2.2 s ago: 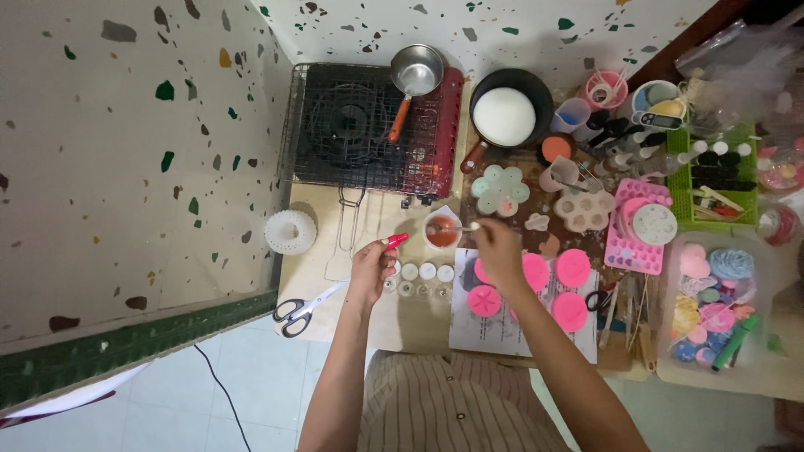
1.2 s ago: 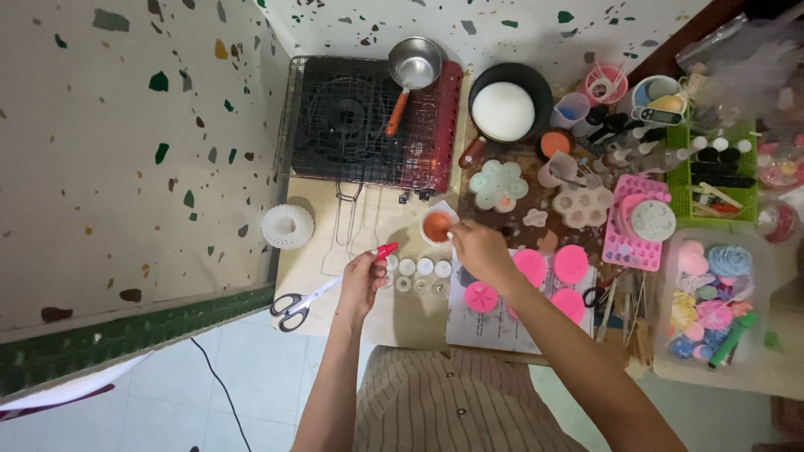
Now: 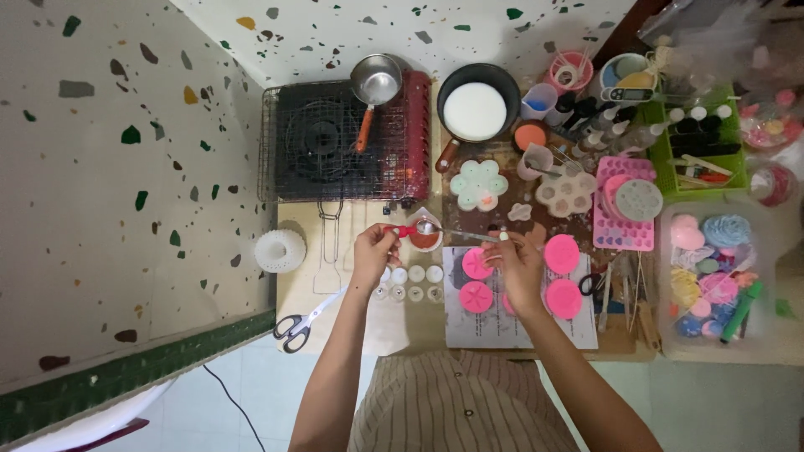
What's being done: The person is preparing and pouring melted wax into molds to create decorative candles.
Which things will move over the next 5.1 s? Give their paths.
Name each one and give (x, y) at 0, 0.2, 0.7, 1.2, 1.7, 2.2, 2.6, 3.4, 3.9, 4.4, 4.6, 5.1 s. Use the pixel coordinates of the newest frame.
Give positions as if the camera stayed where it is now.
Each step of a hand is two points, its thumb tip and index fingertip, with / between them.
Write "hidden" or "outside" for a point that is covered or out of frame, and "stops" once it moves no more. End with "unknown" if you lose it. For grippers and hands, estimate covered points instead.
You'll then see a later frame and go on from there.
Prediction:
small red dye bottle: (403, 231) (404, 231) (399, 229) (395, 259) (412, 266) (454, 268) (496, 249) (780, 144) (752, 133) hidden hidden hidden
small black bottle cap: hidden hidden hidden (491, 228) (485, 224) (474, 267) (515, 251) (795, 152) hidden hidden hidden hidden
long metal stirring spoon: (462, 234) (463, 234) (465, 233) (428, 237) (428, 237) (428, 237) (428, 237) (428, 237) (428, 237) (428, 237) (428, 237) (432, 230)
left hand: (393, 232)/(398, 233) (394, 232)/(400, 233) (386, 230)/(394, 232) (386, 258)/(398, 259) (400, 266)/(410, 269) (443, 263)/(454, 264) (484, 251)/(497, 247) (590, 259)/(596, 239) (449, 295)/(453, 288) (419, 279)/(404, 264) (410, 250)/(403, 234) (413, 240)/(411, 227)
right hand: (504, 237)/(492, 235) (505, 234)/(492, 232) (502, 233)/(492, 232) (488, 232)/(489, 215) (486, 237)/(484, 222) (483, 279)/(481, 260) (526, 275)/(524, 260) (797, 152)/(797, 149) (761, 137)/(760, 125) (694, 191)/(692, 194) (497, 244)/(492, 213) (432, 234)/(423, 226)

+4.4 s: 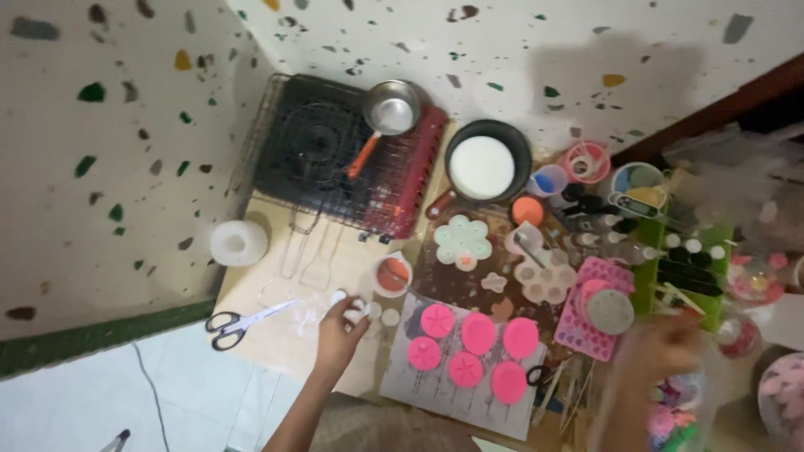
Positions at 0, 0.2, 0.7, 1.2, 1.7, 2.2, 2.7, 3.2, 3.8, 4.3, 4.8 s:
long metal stirring spoon: (396, 274) (396, 274) (398, 272) (390, 276) (387, 273) (374, 271) (376, 277) (405, 298) (514, 300) (503, 298) (503, 298)
left hand: (369, 319)/(360, 298) (371, 285)/(370, 265) (378, 274)/(381, 259) (376, 278)/(376, 262) (363, 294)/(365, 271) (342, 355)/(348, 342) (337, 367)/(342, 355) (336, 365)/(342, 352) (337, 406)/(341, 395) (340, 381)/(339, 381) (372, 312)/(378, 286)
right hand: (659, 315)/(656, 317) (457, 307)/(463, 275) (396, 281)/(389, 270) (388, 281)/(385, 273) (389, 279)/(388, 274) (379, 277)/(383, 275) (385, 282)/(383, 275) (443, 317)/(432, 298) (536, 312)/(533, 305) (416, 308)/(438, 297) (388, 283)/(401, 280)

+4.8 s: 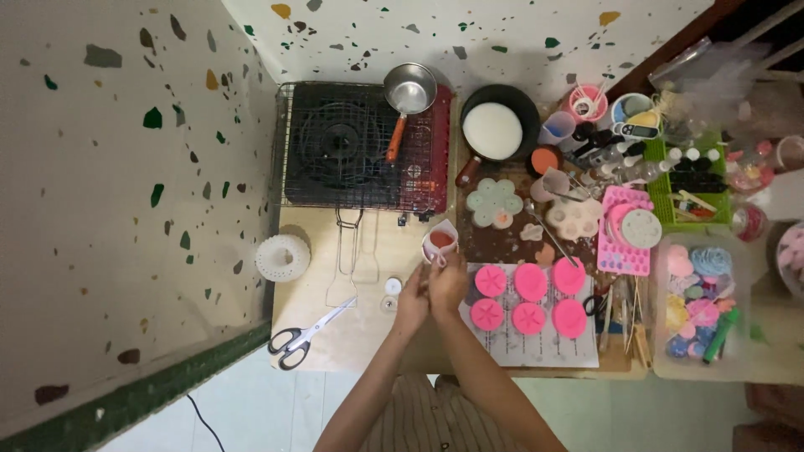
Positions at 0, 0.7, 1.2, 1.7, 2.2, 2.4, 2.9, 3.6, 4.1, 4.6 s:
translucent measuring cup of orange wax: (441, 241) (504, 257) (582, 327) (558, 330) (542, 315) (541, 315) (540, 316) (540, 318) (531, 352) (529, 358)
left hand: (424, 291)/(423, 265) (423, 294)/(423, 276) (371, 351)/(371, 355) (358, 315)/(356, 316) (359, 316)/(355, 318) (359, 317)/(354, 318) stops
right hand: (436, 258)/(447, 252) (526, 288)/(537, 286) (624, 361)/(640, 365) (587, 341)/(591, 333) (564, 322)/(564, 311) (561, 321)/(561, 310) (561, 320)/(560, 310) (565, 326)/(565, 315) (553, 357)/(554, 347) (548, 365)/(548, 354)

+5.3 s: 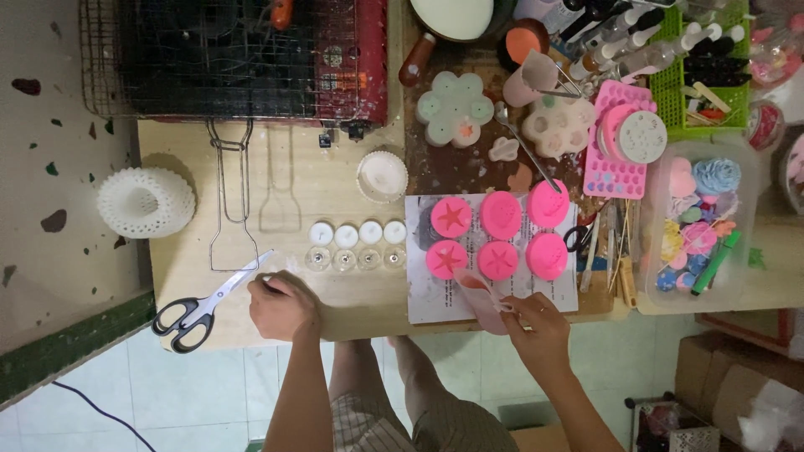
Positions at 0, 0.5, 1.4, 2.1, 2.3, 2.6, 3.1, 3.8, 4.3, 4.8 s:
translucent measuring cup of orange wax: (485, 301) (487, 302) (523, 307) (522, 307) (523, 305) (530, 305) (525, 305) (532, 300) (543, 267) (544, 266)
right hand: (505, 311)/(507, 298) (512, 316)/(515, 304) (542, 318)/(547, 305) (543, 317)/(548, 306) (545, 316)/(551, 306) (550, 316)/(558, 305) (549, 317)/(552, 306) (556, 312)/(563, 303) (568, 276)/(570, 262) (568, 270)/(571, 257)

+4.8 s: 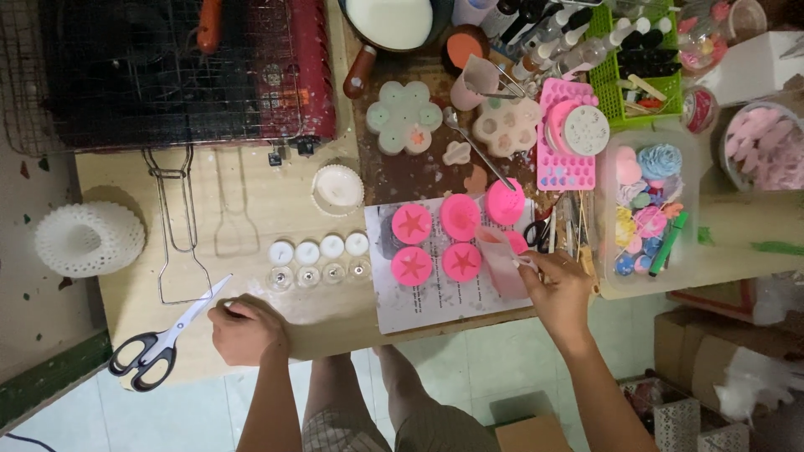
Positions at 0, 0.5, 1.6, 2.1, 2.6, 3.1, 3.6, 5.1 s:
translucent measuring cup of orange wax: (504, 264) (504, 264) (511, 260) (545, 244) (546, 243) (545, 244) (546, 244) (551, 247)
right hand: (526, 265)/(527, 252) (525, 266)/(527, 253) (539, 266)/(542, 255) (569, 248)/(576, 233) (568, 243)/(573, 226) (567, 244)/(572, 226) (568, 245)/(572, 227) (576, 253)/(583, 239)

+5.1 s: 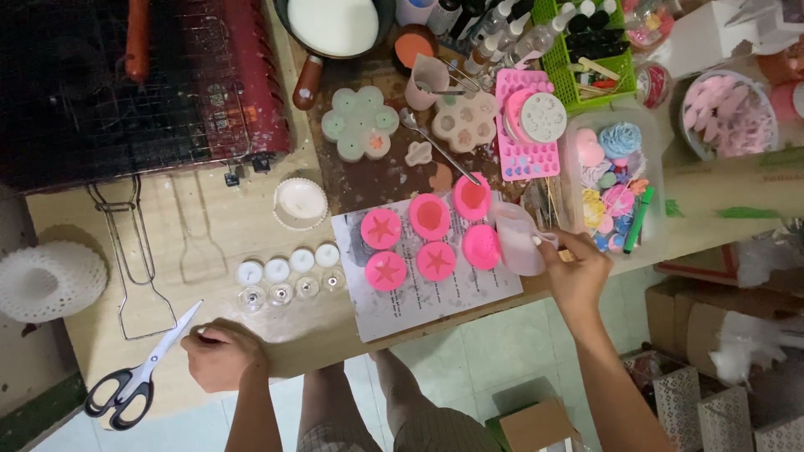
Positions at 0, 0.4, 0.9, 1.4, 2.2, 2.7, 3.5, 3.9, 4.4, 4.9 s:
translucent measuring cup of orange wax: (519, 240) (526, 279) (520, 294) (521, 295) (529, 286) (526, 290) (534, 273) (508, 278) (457, 245) (297, 188)
right hand: (543, 243)/(548, 229) (553, 281)/(558, 267) (540, 294)/(542, 280) (541, 295)/(543, 281) (549, 285)/(552, 269) (547, 289)/(551, 273) (562, 288)/(570, 280) (543, 301)/(553, 297) (494, 264)/(509, 260) (320, 202)/(330, 198)

